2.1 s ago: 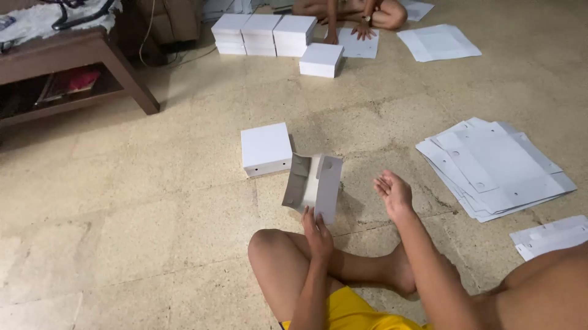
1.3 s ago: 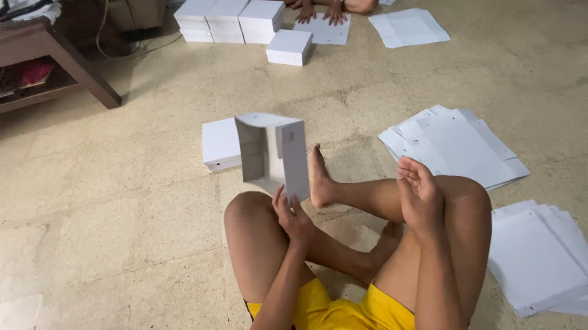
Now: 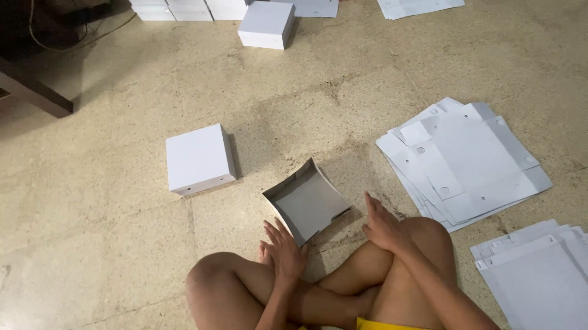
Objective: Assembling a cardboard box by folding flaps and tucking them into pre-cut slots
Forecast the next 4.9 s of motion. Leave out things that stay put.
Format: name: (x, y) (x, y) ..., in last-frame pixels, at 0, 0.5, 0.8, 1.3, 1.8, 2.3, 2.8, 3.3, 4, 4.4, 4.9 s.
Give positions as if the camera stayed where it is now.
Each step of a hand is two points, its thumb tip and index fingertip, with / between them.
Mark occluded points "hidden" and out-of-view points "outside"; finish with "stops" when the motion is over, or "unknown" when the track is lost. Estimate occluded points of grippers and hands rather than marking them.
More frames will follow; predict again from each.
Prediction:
open white cardboard box with gray interior: (308, 203) (317, 222) (320, 222) (315, 205) (308, 195) (313, 204) (298, 199) (295, 198) (291, 197) stops
left hand: (307, 244)/(276, 221) (293, 264)/(289, 238) (301, 259)/(303, 247) (297, 243)/(298, 233) (294, 233)/(293, 226) (305, 246)/(304, 245) (314, 252)/(313, 248) (308, 250)/(308, 243) (311, 245)/(311, 242) (313, 243)/(310, 242) (312, 246)/(306, 236)
right hand: (363, 225)/(366, 191) (355, 246)/(356, 222) (356, 250)/(355, 228) (344, 235)/(342, 217) (341, 226)/(351, 197) (325, 245)/(341, 239) (311, 232)/(322, 227) (311, 233)/(321, 226) (308, 239)/(311, 238) (312, 238)/(315, 238) (319, 241)/(318, 240)

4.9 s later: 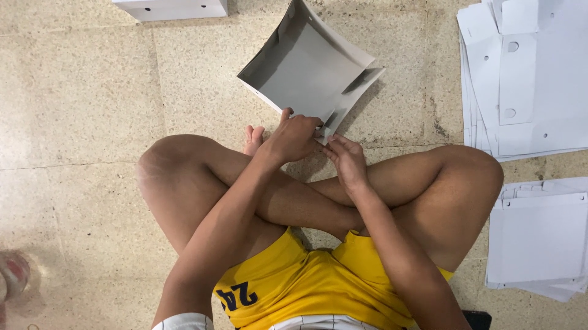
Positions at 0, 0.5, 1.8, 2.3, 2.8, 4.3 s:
left hand: (322, 144)/(316, 130) (321, 142)/(317, 127) (318, 136)/(318, 133) (320, 137)/(320, 133) (315, 131)/(319, 129) (313, 130)/(316, 130)

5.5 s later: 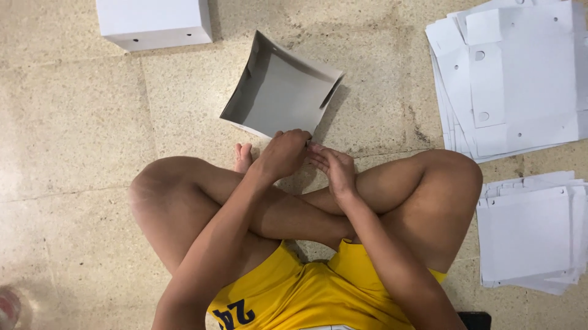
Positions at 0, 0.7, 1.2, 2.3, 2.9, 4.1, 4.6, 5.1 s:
open white cardboard box with gray interior: (281, 93) (287, 97) (303, 101) (284, 105) (278, 105) (280, 109) stops
left hand: (306, 147)/(308, 142) (299, 153)/(306, 147) (282, 154)/(292, 146) (307, 153)/(325, 153) (324, 145)/(336, 131) (322, 155)/(333, 136) (319, 151)/(329, 131) (326, 144)/(337, 126)
right hand: (318, 147)/(313, 145) (333, 139)/(343, 128) (343, 143)/(367, 117) (341, 135)/(340, 124) (336, 135)/(330, 132) (329, 135)/(328, 137) (333, 136)/(332, 136) (334, 133)/(331, 127)

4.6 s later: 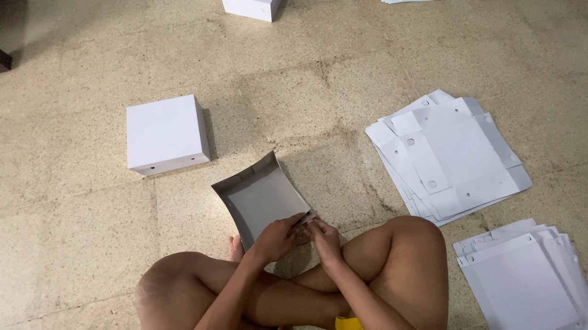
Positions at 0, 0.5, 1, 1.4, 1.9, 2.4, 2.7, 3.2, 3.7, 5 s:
left hand: (297, 230)/(303, 213) (299, 223)/(306, 207) (297, 222)/(306, 204) (300, 218)/(306, 203) (296, 217)/(307, 207) (299, 219)/(308, 209) (300, 219)/(309, 209) (301, 222)/(309, 213) (303, 225)/(309, 215) (295, 225)/(306, 205)
right hand: (308, 217)/(310, 218) (307, 214)/(306, 210) (313, 216)/(307, 207) (313, 216)/(304, 212) (308, 218)/(305, 223) (312, 219)/(312, 233) (311, 221)/(313, 236) (314, 220)/(314, 235) (314, 219)/(313, 234) (308, 216)/(308, 223)

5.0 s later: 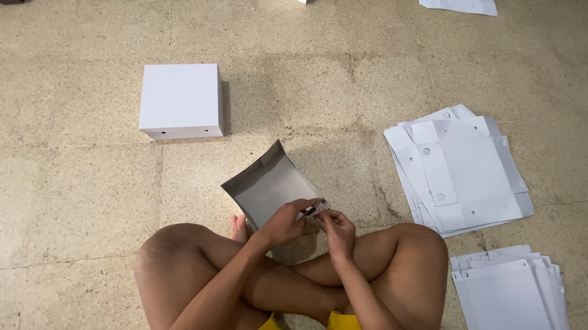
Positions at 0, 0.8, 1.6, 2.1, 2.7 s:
open white cardboard box with gray interior: (274, 191) (271, 192) (293, 185) (296, 184) (302, 164)
left hand: (307, 215)/(321, 197) (305, 227)/(317, 202) (290, 221)/(298, 206) (269, 218)/(272, 217) (283, 206)/(265, 163)
right hand: (320, 208)/(318, 215) (321, 215)/(318, 207) (312, 225)/(318, 211) (324, 218)/(323, 215) (326, 195)/(340, 173)

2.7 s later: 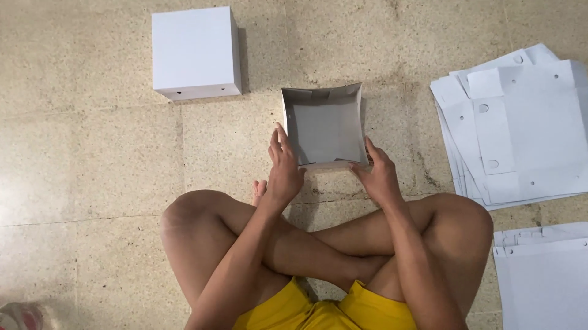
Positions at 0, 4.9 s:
left hand: (302, 175)/(281, 128) (35, 305)/(16, 277)
right hand: (350, 164)/(368, 138) outside

